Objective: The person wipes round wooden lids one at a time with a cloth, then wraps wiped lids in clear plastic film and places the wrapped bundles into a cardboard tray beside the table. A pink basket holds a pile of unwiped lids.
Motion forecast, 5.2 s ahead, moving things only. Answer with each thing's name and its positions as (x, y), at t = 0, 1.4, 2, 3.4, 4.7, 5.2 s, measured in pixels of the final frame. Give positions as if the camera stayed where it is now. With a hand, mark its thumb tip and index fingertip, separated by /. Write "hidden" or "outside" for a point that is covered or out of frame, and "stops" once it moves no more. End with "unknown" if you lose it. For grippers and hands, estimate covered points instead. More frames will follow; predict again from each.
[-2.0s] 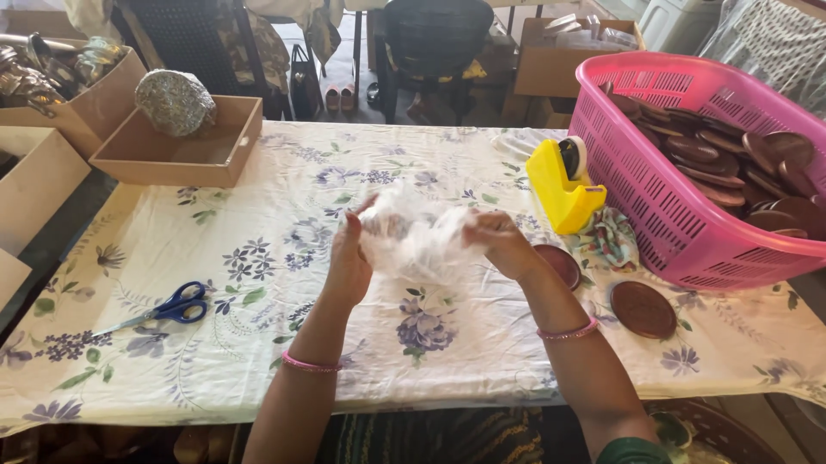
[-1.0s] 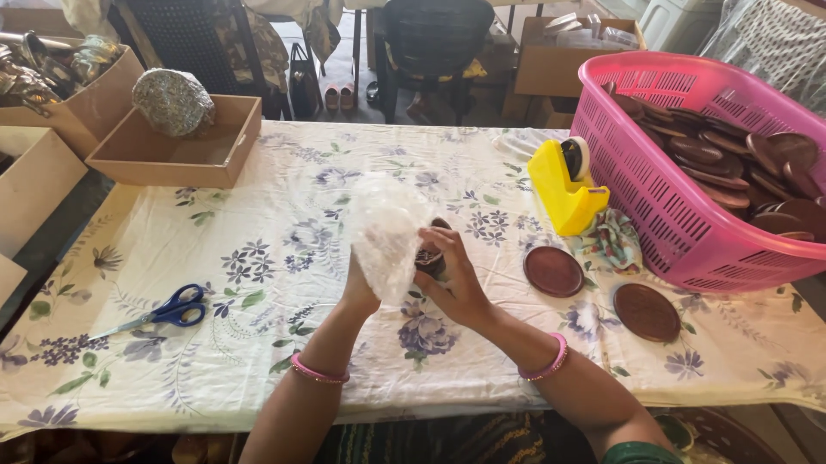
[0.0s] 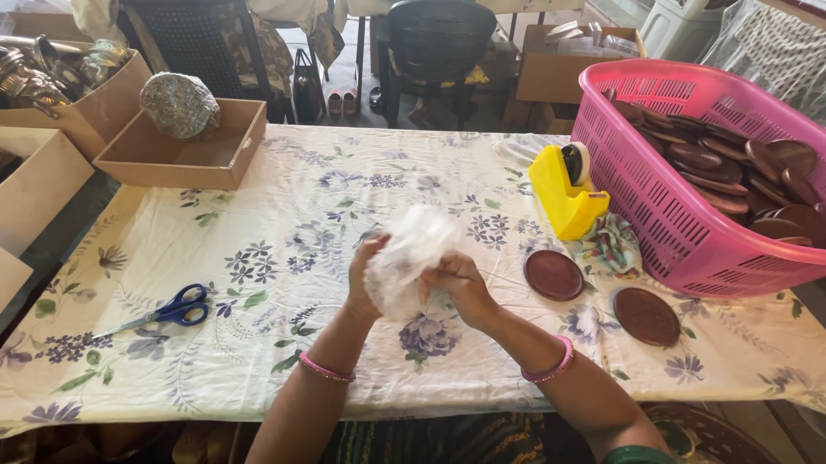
clear plastic bubble wrap: (408, 260) (396, 227) (391, 222) (427, 254) (411, 247) (429, 276)
left hand: (369, 234)/(392, 227) (376, 233)/(331, 200) (396, 251)/(415, 243) (424, 287)/(432, 268) (402, 269)/(405, 241) (415, 287)/(433, 272)
right hand: (425, 274)/(421, 276) (453, 243)/(451, 247) (469, 244)/(465, 239) (474, 229)/(471, 213) (482, 220)/(473, 198) (479, 233)/(442, 215)

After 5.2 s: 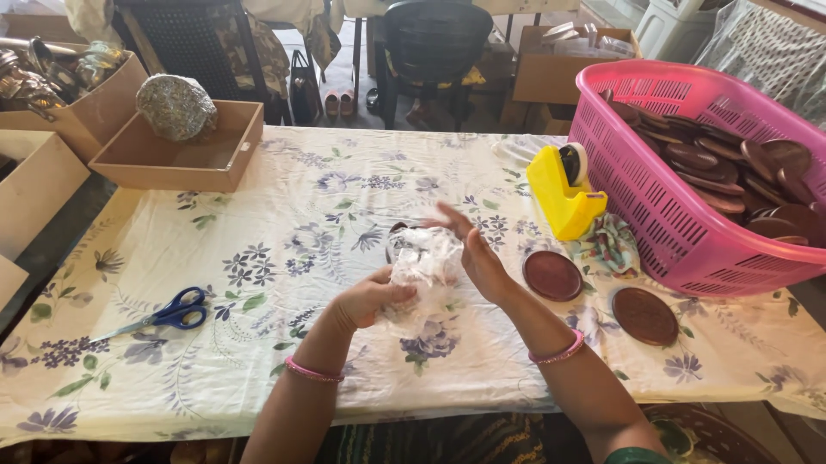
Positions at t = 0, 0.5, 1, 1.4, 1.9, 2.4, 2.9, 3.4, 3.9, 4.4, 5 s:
clear plastic bubble wrap: (422, 273) (419, 283) (425, 288) (431, 268) (419, 284) (411, 283) (406, 307) (399, 310) (376, 287) (396, 287) (399, 311)
left hand: (408, 285)/(426, 269) (389, 252)/(405, 227) (425, 269)/(415, 253) (397, 243)/(395, 241) (401, 242)/(403, 218) (408, 249)/(406, 241) (404, 262)/(397, 257) (401, 263)/(398, 271) (396, 250)/(391, 250) (415, 269)/(402, 258) (402, 272)/(385, 277)
right hand: (471, 229)/(434, 212) (455, 258)/(467, 244) (442, 246)/(441, 244) (472, 213)/(471, 216) (442, 259)/(445, 253) (433, 250)/(436, 249) (413, 280)/(424, 271) (412, 273)/(417, 269) (429, 266)/(438, 252) (417, 266)/(426, 258) (422, 280)/(417, 279)

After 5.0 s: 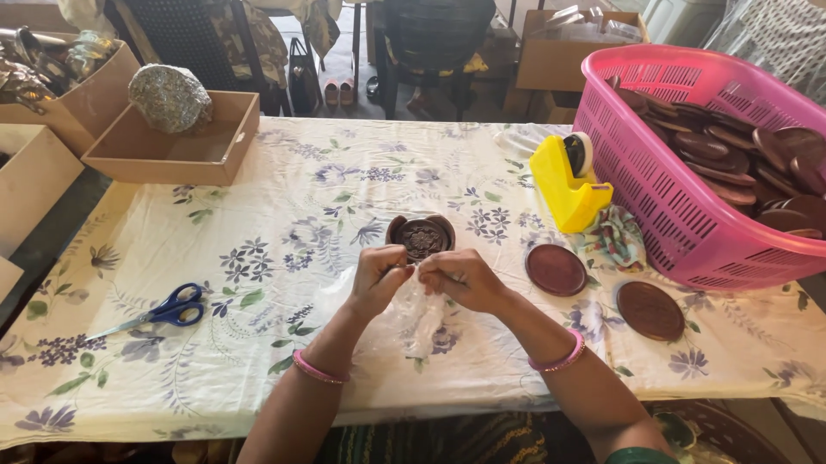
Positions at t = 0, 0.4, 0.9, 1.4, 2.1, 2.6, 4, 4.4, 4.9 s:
clear plastic bubble wrap: (405, 307) (401, 306) (398, 268) (392, 282) (418, 252) (420, 233) (422, 241) (428, 225) (432, 249)
stack of round wooden lids in a holder: (421, 241) (421, 241) (421, 241) (421, 241) (421, 241) (421, 241) (423, 248) (430, 226) (430, 250)
left hand: (408, 268)/(390, 273) (396, 237)/(387, 258) (407, 240)/(391, 241) (395, 232)/(389, 233) (383, 218)/(371, 193) (364, 203)/(366, 191) (412, 286)/(395, 195) (426, 256)/(397, 187) (407, 232)/(384, 218)
right hand: (428, 275)/(423, 275) (437, 289)/(441, 284) (443, 239)/(438, 232) (426, 265)/(431, 264) (437, 238)/(452, 200) (479, 214)/(478, 202) (437, 279)/(444, 206) (438, 252)/(463, 191) (458, 226)/(453, 224)

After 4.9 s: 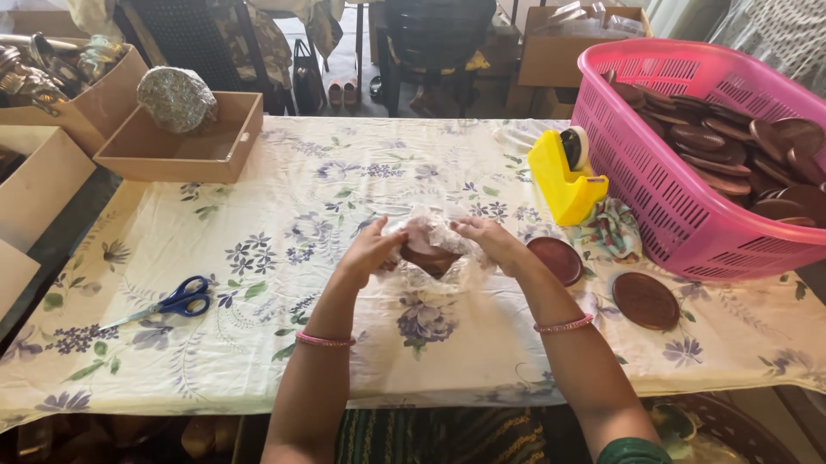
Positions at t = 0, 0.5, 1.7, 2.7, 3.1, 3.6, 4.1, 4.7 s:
left hand: (408, 231)/(386, 218) (384, 224)/(369, 210) (429, 249)/(432, 249) (408, 288)/(393, 220) (388, 247)/(399, 230) (396, 271)/(400, 249) (434, 265)/(437, 255) (434, 250)/(426, 245)
right hand: (458, 225)/(454, 224) (472, 220)/(471, 215) (454, 287)/(440, 260) (430, 251)/(427, 245) (426, 253)/(424, 243) (416, 281)/(418, 258) (443, 279)/(453, 264) (432, 253)/(434, 240)

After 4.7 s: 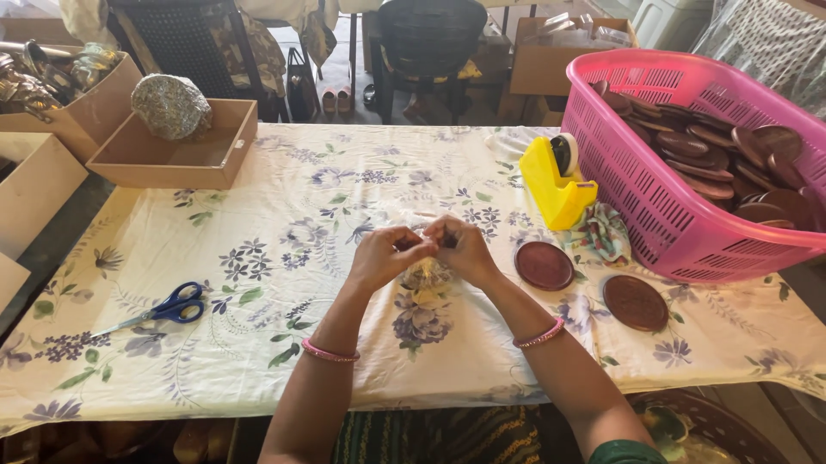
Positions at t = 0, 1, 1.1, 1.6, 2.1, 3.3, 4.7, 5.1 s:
clear plastic bubble wrap: (423, 258) (425, 237) (427, 240) (420, 241) (427, 244) (433, 251) (431, 244) (430, 241)
left hand: (426, 246)/(417, 242) (427, 240)/(413, 224) (427, 241)/(404, 216) (428, 241)/(349, 205) (428, 241)/(420, 228) (433, 248)/(426, 239) (435, 273)/(437, 246) (437, 271)/(441, 251)
right hand: (423, 250)/(425, 237) (413, 202)/(412, 192) (426, 212)/(421, 200) (433, 205)/(435, 203) (422, 185)/(424, 190) (447, 231)/(443, 230) (493, 235)/(493, 226) (584, 164)/(590, 177)

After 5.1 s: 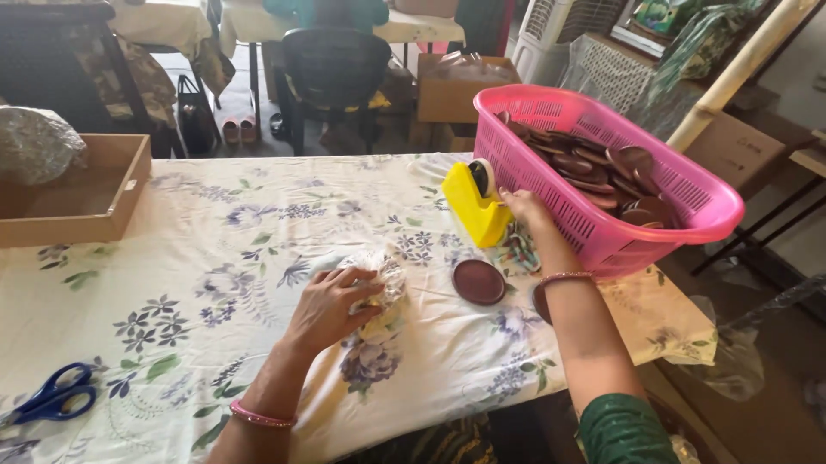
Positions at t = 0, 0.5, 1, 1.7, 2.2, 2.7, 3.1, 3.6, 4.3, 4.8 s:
clear plastic bubble wrap: (369, 280) (374, 278) (372, 280) (370, 279) (368, 277) (371, 287) (370, 279) (379, 283) (360, 264) (358, 259)
stack of round wooden lids in a holder: (369, 282) (369, 282) (369, 282) (369, 282) (369, 282) (369, 282) (369, 282) (379, 288) (362, 265) (358, 260)
left hand: (380, 310)/(381, 289) (384, 310)/(385, 289) (382, 311)/(384, 288) (382, 309)/(383, 285) (382, 307)/(380, 284) (384, 315)/(361, 247) (382, 312)/(378, 289) (391, 326)/(397, 287) (342, 257)/(335, 243) (351, 263)/(336, 242)
right hand: (501, 190)/(507, 200) (510, 189)/(508, 194) (515, 210)/(511, 209) (517, 212)/(514, 215) (472, 231)/(470, 231) (383, 282)/(383, 259) (385, 293)/(397, 261) (404, 255)/(407, 238) (401, 255)/(389, 241) (405, 259)/(391, 236)

